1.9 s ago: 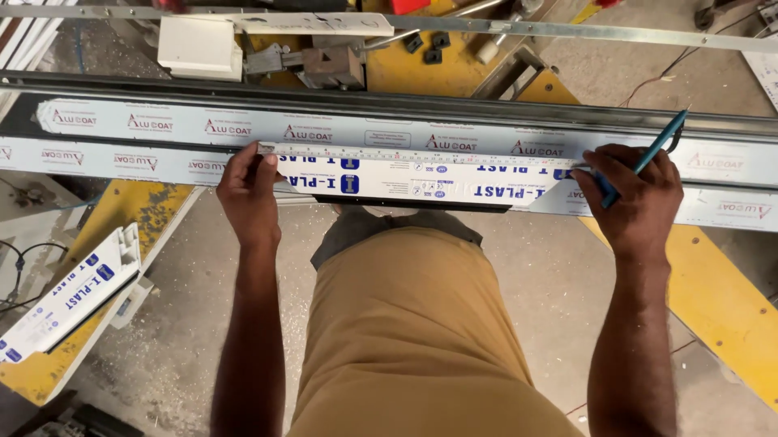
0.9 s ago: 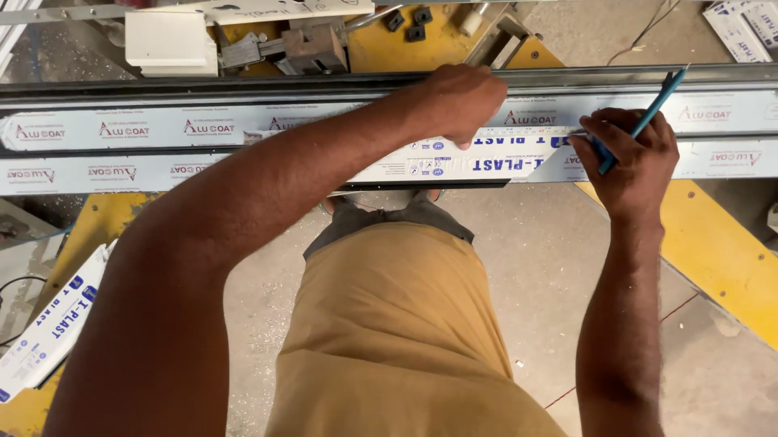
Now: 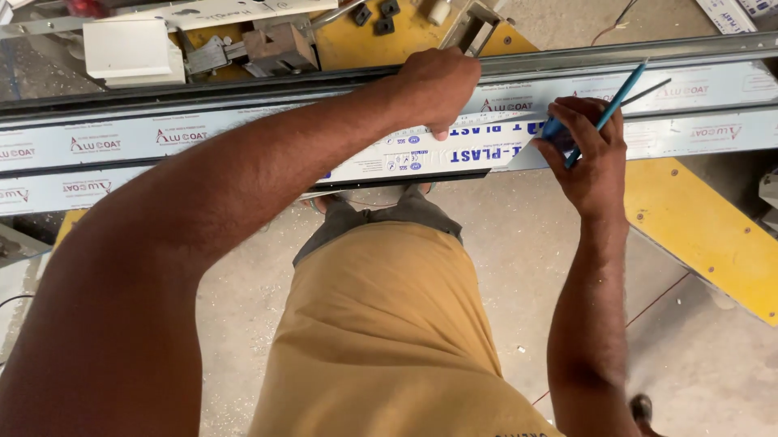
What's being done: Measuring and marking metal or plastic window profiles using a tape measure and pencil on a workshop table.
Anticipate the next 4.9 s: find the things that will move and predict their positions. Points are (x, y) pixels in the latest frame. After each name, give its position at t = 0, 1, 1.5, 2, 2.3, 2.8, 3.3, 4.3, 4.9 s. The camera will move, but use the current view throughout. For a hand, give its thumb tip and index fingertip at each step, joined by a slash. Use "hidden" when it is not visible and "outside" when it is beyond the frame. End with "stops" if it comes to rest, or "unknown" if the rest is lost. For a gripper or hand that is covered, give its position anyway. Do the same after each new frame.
blue tape measure: (558, 131) (578, 133) (574, 135) (571, 135) (568, 138) (581, 131) (559, 150) (549, 138) (549, 138)
teal pen: (609, 112) (621, 92) (613, 99) (605, 107) (600, 111) (618, 100) (624, 109) (620, 229) (403, 165)
left hand: (439, 136)/(451, 96) (421, 131)/(431, 112) (424, 132)/(428, 115) (426, 134)/(430, 117) (424, 143)/(428, 121) (428, 140)/(426, 122) (421, 142)/(427, 122) unknown
right hand: (532, 147)/(552, 114) (569, 135)/(560, 125) unknown

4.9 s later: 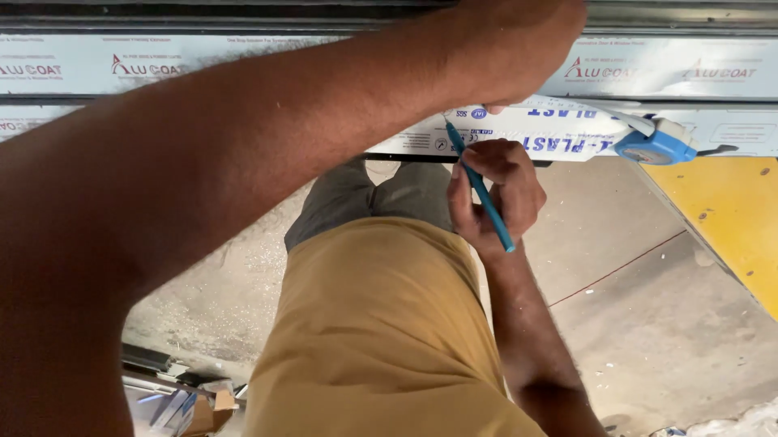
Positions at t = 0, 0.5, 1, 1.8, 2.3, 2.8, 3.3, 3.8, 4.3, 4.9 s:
blue tape measure: (654, 144) (654, 144) (654, 144) (654, 144) (654, 144) (654, 144) (654, 144) (654, 144) (654, 144) (656, 167)
teal pen: (479, 185) (484, 200) (492, 204) (488, 203) (487, 204) (486, 198) (484, 204) (484, 199) (482, 191) (686, 187)
left hand: (533, 45)/(533, 40) (568, 56)/(565, 58) (566, 60)/(564, 62) (578, 56)/(575, 57) (575, 56)/(570, 57) (568, 55)/(568, 55) (564, 63)/(563, 58) (565, 62)/(562, 60) (552, 65)/(556, 61) (513, 119)/(545, 67)
right hand: (465, 159)/(473, 150) (459, 147)/(474, 140) (459, 146)/(473, 139) (461, 141)/(470, 136) (459, 143)/(470, 140) (461, 144)/(470, 140) (461, 147)/(471, 143) (463, 145)/(471, 142) (463, 149)/(472, 144) (633, 173)/(704, 144)

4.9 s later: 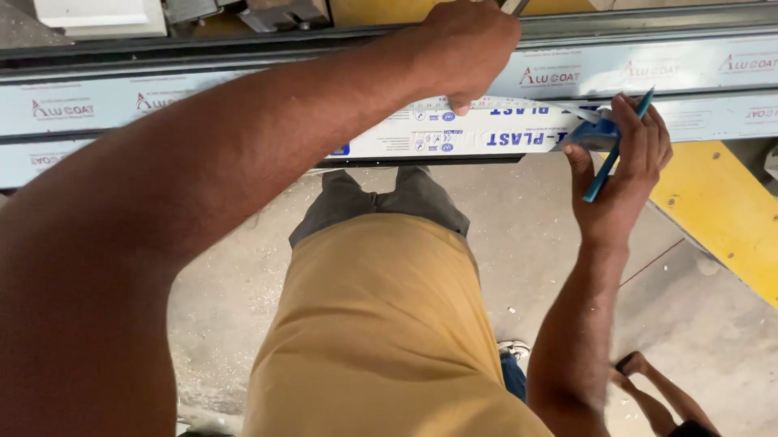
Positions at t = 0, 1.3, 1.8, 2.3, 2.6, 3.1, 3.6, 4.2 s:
blue tape measure: (593, 135) (566, 196) (610, 180) (655, 162) (683, 152) (592, 159) (507, 107) (497, 108)
teal pen: (617, 146) (598, 207) (676, 241) (772, 283) outside outside (757, 128) (742, 124)
right hand: (569, 140)/(624, 104) (569, 210)/(567, 179) (629, 181)/(625, 157) outside outside outside/(774, 133) (716, 85)/(713, 98) (704, 86)/(706, 97)

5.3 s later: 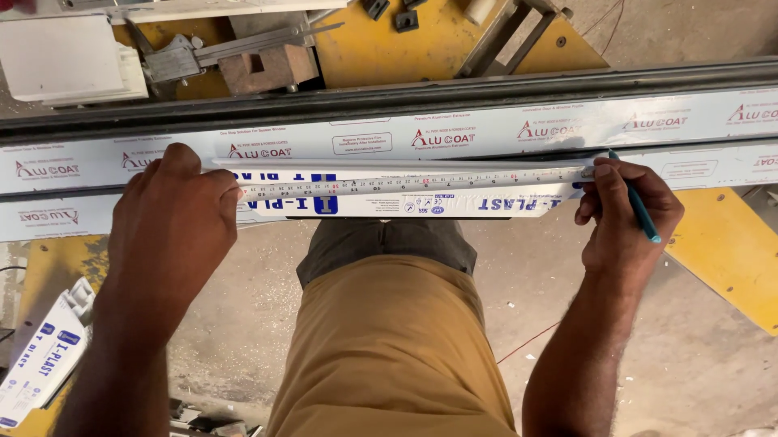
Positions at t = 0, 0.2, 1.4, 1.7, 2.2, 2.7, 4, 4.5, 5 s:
blue tape measure: (411, 182) (410, 182) (437, 173) (432, 169) (434, 173) (402, 183) (394, 184) stops
teal pen: (633, 198) (634, 198) (649, 187) (641, 179) (648, 181) (633, 190) (635, 188) stops
left hand: (234, 197)/(231, 194) (233, 196)/(230, 192) (231, 193)/(225, 191) (215, 193)/(215, 191) (228, 200)/(222, 197) (214, 210)/(209, 208) stops
right hand: (604, 166)/(600, 168) (603, 166)/(600, 165) (618, 154)/(612, 163) (611, 154)/(606, 156) (613, 146)/(607, 148) (598, 160)/(591, 160) (603, 154)/(597, 153) stops

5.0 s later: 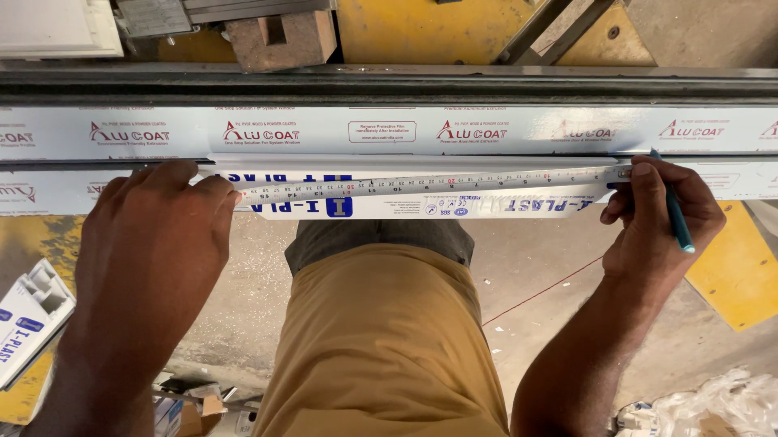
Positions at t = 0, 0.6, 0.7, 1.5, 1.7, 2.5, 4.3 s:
blue tape measure: (428, 183) (429, 184) (429, 184) (430, 183) (433, 196) (330, 313) hidden
teal pen: (673, 205) (675, 204) (675, 204) (673, 203) (675, 217) (437, 324) hidden
white mitred I-PLAST profile: (27, 325) (27, 325) (27, 325) (27, 325) (27, 325) (27, 325) (59, 385)
left hand: (232, 198)/(221, 199) (233, 199)/(221, 200) (233, 199)/(221, 199) (233, 199)/(221, 200) (231, 220)/(228, 211) (307, 285)/(319, 267) (105, 356)/(54, 343)
right hand: (642, 167)/(639, 166) (643, 167)/(638, 163) (643, 167)/(638, 163) (643, 167)/(640, 167) (651, 176)/(645, 178) (397, 332)/(387, 276) (627, 188)/(638, 165)

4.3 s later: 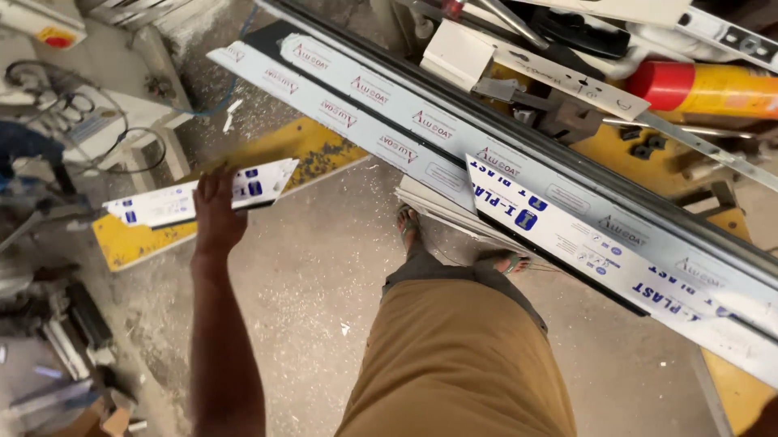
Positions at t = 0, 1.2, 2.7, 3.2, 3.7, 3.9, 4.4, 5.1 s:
white mitred I-PLAST profile: (569, 243) (569, 243) (642, 228) (636, 229) (636, 229) (631, 238) (635, 225) (641, 241)
white mitred I-PLAST profile: (201, 198) (769, 239) (742, 210) (735, 204) stops
left hand: (237, 207)/(233, 168) (705, 295)/(703, 235) (599, 183)/(565, 131) (591, 182)/(569, 136) (587, 183)/(574, 137) (582, 197)/(575, 149) (572, 167)/(566, 134) (559, 165)/(554, 138)
right hand: (751, 325)/(765, 310) outside outside outside outside outside outside outside

